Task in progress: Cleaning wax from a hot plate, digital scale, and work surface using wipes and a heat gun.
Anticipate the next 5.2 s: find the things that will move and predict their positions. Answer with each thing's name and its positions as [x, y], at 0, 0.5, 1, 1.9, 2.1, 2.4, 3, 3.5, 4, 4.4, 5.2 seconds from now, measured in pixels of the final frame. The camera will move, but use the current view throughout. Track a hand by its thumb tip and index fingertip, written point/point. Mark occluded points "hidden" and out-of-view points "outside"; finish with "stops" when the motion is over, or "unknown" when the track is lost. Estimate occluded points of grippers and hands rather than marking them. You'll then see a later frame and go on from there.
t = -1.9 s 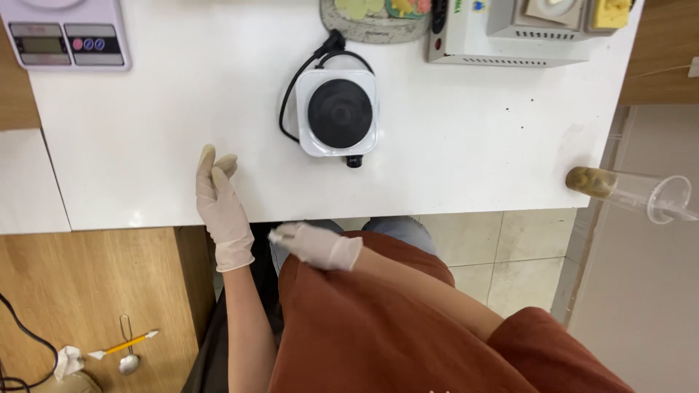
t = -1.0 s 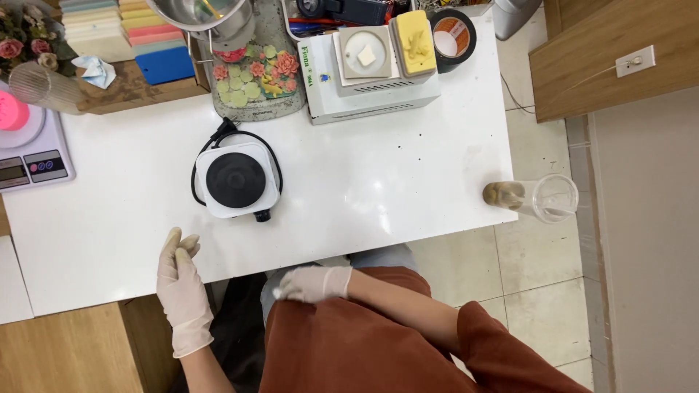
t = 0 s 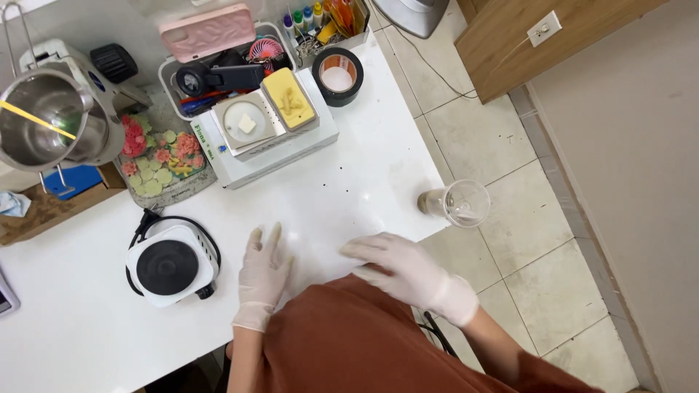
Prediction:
white electric hot plate: [169, 265] [169, 265] [169, 265] [169, 265] [169, 265] [169, 265] [169, 265] [160, 246] [153, 250] [157, 256] [147, 306]
tall clear plastic drink cup with lid: [454, 203] [447, 189] [403, 53] [393, 33] stops
small crumpled white wipe: hidden hidden hidden [288, 249] [299, 233] [309, 226] [270, 229] hidden hidden hidden hidden
left hand: [285, 256]/[272, 227] [277, 271]/[267, 242] [261, 274]/[258, 263] [291, 252]/[279, 232] [299, 248]/[284, 221] [252, 264]/[238, 242] [125, 245]/[131, 240] [153, 240]/[169, 237] [144, 248]/[158, 242] [147, 255]/[161, 248] [158, 318]/[172, 307]
right hand: [361, 273]/[349, 248] [432, 213]/[470, 155] [391, 61]/[424, 8] [334, 208]/[335, 190] [301, 237]/[301, 224] [304, 227]/[296, 224] [254, 229]/[249, 224] [233, 220]/[229, 227] [225, 221]/[223, 230] [228, 223]/[225, 231] [176, 254]/[174, 261]

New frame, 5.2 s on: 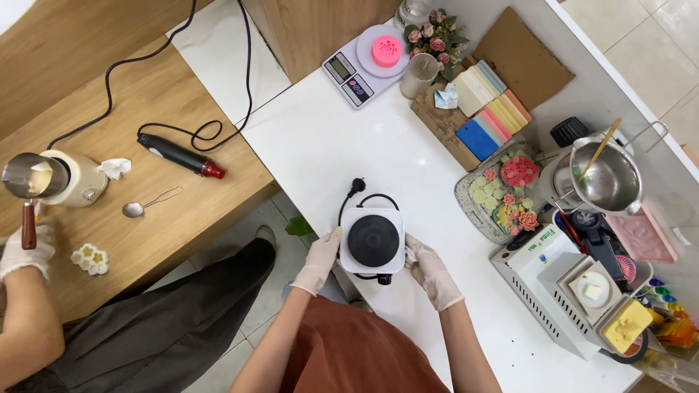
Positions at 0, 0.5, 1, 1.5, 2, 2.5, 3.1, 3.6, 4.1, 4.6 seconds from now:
white electric hot plate: [372, 241] [236, 160] [172, 84] [196, 71] [200, 49] [214, 46] [208, 21] stops
black heat gun with red nozzle: [180, 155] [180, 155] [180, 155] [180, 155] [180, 155] [180, 155] [166, 159] [259, 180] [250, 228] [344, 176]
small crumpled white wipe: hidden hidden hidden hidden hidden [373, 220] [373, 220] [373, 220] [385, 216] [385, 186]
left hand: [340, 233]/[342, 234] [204, 170]/[219, 174] [153, 93]/[171, 107] [176, 88]/[189, 98] [188, 75]/[193, 83] [184, 60]/[198, 64] [173, 148]/[166, 162] [262, 172]/[256, 160] [231, 204]/[249, 199] [326, 166]/[336, 181]
right hand: [407, 240]/[394, 234] [290, 159]/[271, 148] [222, 93]/[214, 96] [243, 81]/[235, 81] [233, 77]/[246, 68] [268, 202]/[269, 194] [328, 206]/[320, 204] [396, 242]/[402, 238] [380, 218]/[388, 215] [385, 188]/[387, 182]

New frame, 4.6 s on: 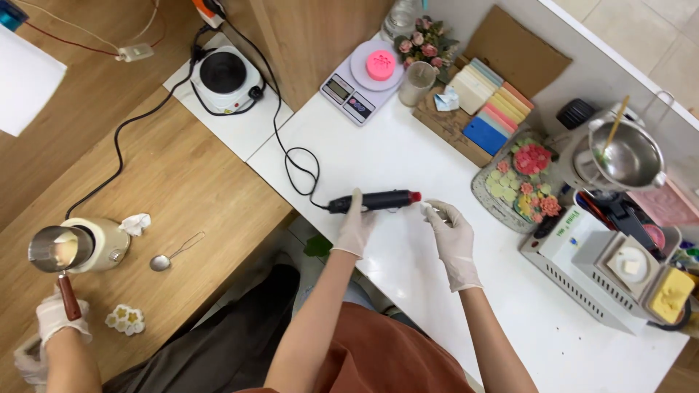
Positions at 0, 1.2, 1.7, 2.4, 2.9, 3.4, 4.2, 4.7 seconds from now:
white electric hot plate: [224, 76] [210, 70] [211, 69] [213, 74] [211, 67] stops
black heat gun with red nozzle: [375, 201] [379, 164] [379, 164] [379, 164] [379, 164] [382, 181] [329, 220] [241, 184]
small crumpled white wipe: [428, 211] hidden hidden hidden hidden [437, 319] hidden hidden
left hand: [355, 194]/[365, 206] [206, 94]/[236, 112] [205, 96]/[232, 108] [210, 106]/[237, 111] [285, 195]/[291, 201] [358, 182]/[369, 193] [303, 181]/[294, 180] [194, 136]/[203, 137]
right hand: [426, 211]/[425, 204] [253, 126]/[259, 117] [260, 120]/[260, 112] [266, 117]/[265, 123] [340, 217]/[327, 217] [439, 308]/[436, 282] unknown

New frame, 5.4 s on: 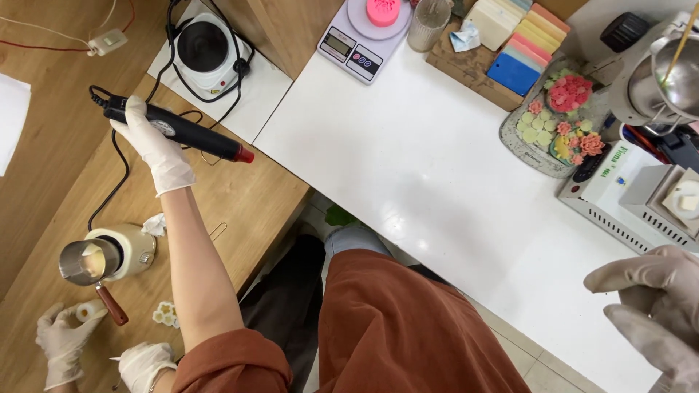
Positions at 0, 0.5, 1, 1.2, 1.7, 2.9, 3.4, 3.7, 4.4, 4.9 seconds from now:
black heat gun with red nozzle: [180, 129] [186, 138] [198, 149] [205, 153] [218, 158] [169, 128] [133, 118] [132, 121] [148, 127] [157, 130]
small crumpled white wipe: hidden hidden hidden [500, 228] [483, 237] [266, 160] [287, 193] [255, 161] [281, 194] [380, 191]
left hand: [133, 100]/[117, 97] [142, 113]/[130, 127] [154, 128]/[148, 132] [160, 132]/[152, 139] [171, 134]/[165, 137] [137, 136]/[141, 142] [112, 138]/[118, 146] [111, 139]/[117, 145] [122, 137]/[123, 144] [135, 131]/[136, 141]
right hand: [612, 314]/[610, 291] [589, 282]/[584, 271] [545, 246]/[533, 226] [483, 240]/[484, 213] [486, 236]/[477, 219] [269, 163]/[267, 162] [296, 200]/[279, 189] [266, 168]/[256, 161] [299, 201]/[285, 186] [388, 208]/[380, 193]

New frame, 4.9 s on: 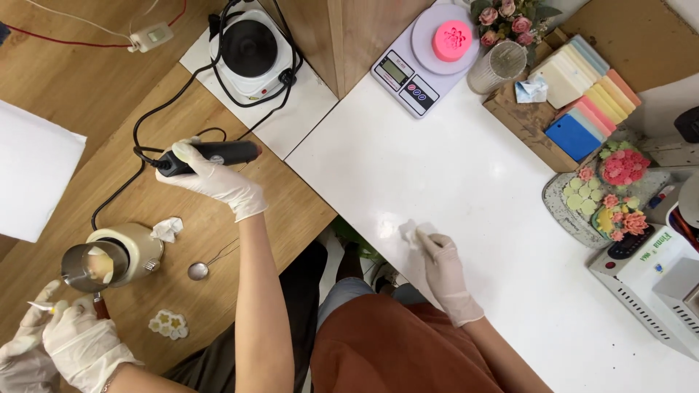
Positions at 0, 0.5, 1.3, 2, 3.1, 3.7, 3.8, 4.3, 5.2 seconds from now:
black heat gun with red nozzle: [210, 157] [220, 138] [240, 108] [261, 80] [285, 70] [302, 68] [302, 69] [301, 74] [252, 103]
small crumpled white wipe: [411, 233] [410, 208] [426, 212] [422, 210] [469, 229] [461, 273] [465, 274] [473, 255] [468, 249]
left hand: [178, 144]/[174, 149] [177, 129]/[176, 137] [186, 108]/[186, 119] [213, 55]/[204, 58] [245, 31]/[229, 32] [268, 27]/[249, 27] [270, 28]/[244, 28] [268, 36]/[244, 38] [218, 65]/[198, 64]
right hand: [416, 252]/[410, 234] [418, 220]/[412, 201] [433, 225]/[428, 206] [431, 223]/[424, 207] [473, 245]/[471, 230] [464, 287]/[465, 270] [464, 288]/[465, 271] [474, 272]/[474, 255] [474, 261]/[471, 245]

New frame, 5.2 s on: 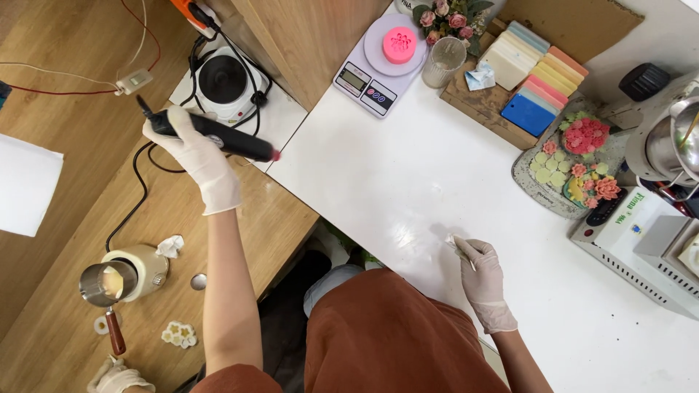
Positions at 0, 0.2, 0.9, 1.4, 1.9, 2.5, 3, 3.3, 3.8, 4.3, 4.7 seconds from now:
black heat gun with red nozzle: [216, 135] [247, 121] [262, 112] [272, 112] [305, 111] [283, 107] [291, 106] [301, 106] [319, 111] [281, 127] [251, 135]
small crumpled white wipe: [451, 242] [450, 240] [390, 156] [355, 97] [371, 121] [346, 94] [388, 150] [390, 152] [388, 150] [349, 104] [332, 129]
left hand: [178, 108]/[164, 109] [199, 107]/[191, 110] [231, 91]/[221, 95] [239, 101]/[229, 112] [278, 108]/[277, 115] [254, 109]/[262, 107] [263, 107]/[265, 109] [273, 104]/[272, 110] [299, 107]/[294, 114] [260, 128]/[255, 130] [228, 138]/[216, 142]
right hand: [459, 254]/[454, 238] [457, 254]/[453, 237] [400, 168]/[394, 155] [364, 112]/[358, 97] [380, 134]/[375, 120] [345, 102]/[347, 98] [394, 166]/[392, 152] [396, 173]/[394, 154] [395, 174]/[391, 153] [347, 110]/[348, 105] [335, 130]/[333, 124]

